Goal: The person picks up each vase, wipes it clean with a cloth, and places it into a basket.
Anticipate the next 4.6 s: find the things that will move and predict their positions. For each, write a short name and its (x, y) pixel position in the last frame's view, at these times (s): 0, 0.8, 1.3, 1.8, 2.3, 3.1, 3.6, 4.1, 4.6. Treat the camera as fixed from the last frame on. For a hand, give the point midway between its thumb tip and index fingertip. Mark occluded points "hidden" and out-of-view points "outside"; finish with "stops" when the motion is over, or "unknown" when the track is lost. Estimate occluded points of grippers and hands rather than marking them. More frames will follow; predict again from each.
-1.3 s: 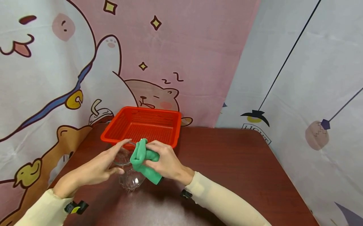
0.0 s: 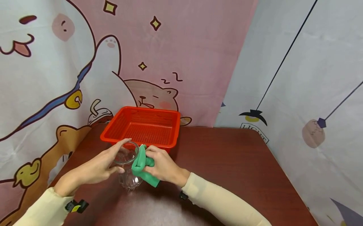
right hand: (144, 163) (154, 175) (154, 174) (153, 174) (148, 168) (146, 156) (146, 156) (145, 159) (144, 164)

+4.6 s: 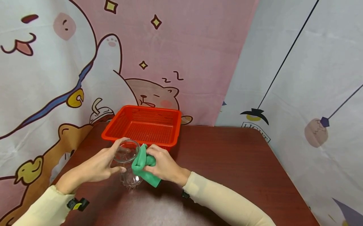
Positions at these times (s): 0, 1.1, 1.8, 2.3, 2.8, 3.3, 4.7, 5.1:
right hand: (145, 162) (155, 174) (154, 175) (154, 175) (154, 174) (149, 165) (146, 151) (145, 153)

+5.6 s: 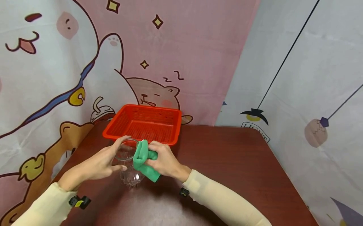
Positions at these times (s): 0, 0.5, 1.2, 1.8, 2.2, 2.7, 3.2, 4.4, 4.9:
right hand: (145, 157) (147, 165) (153, 175) (153, 171) (152, 170) (152, 165) (146, 157) (145, 155) (146, 160)

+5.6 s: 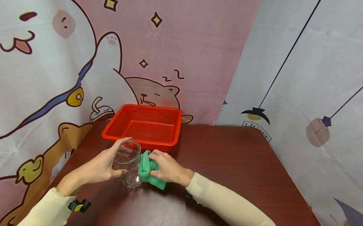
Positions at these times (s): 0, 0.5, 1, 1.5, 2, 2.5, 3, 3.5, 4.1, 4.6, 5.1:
right hand: (151, 167) (154, 172) (154, 171) (154, 170) (155, 162) (149, 154) (146, 159) (152, 166) (156, 172) (156, 172) (152, 164)

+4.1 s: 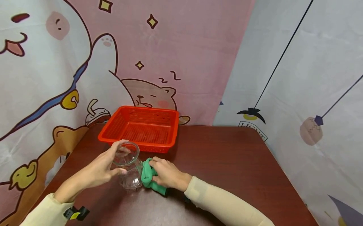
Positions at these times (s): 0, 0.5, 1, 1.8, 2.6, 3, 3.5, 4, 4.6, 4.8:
right hand: (154, 174) (154, 174) (149, 166) (146, 152) (144, 160) (146, 164) (150, 169) (154, 176) stops

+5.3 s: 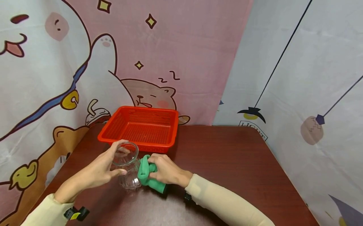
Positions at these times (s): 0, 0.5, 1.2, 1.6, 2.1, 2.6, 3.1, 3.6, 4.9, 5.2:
right hand: (151, 171) (145, 162) (145, 153) (145, 156) (147, 166) (152, 173) (153, 175) (152, 173) (145, 159) (145, 152)

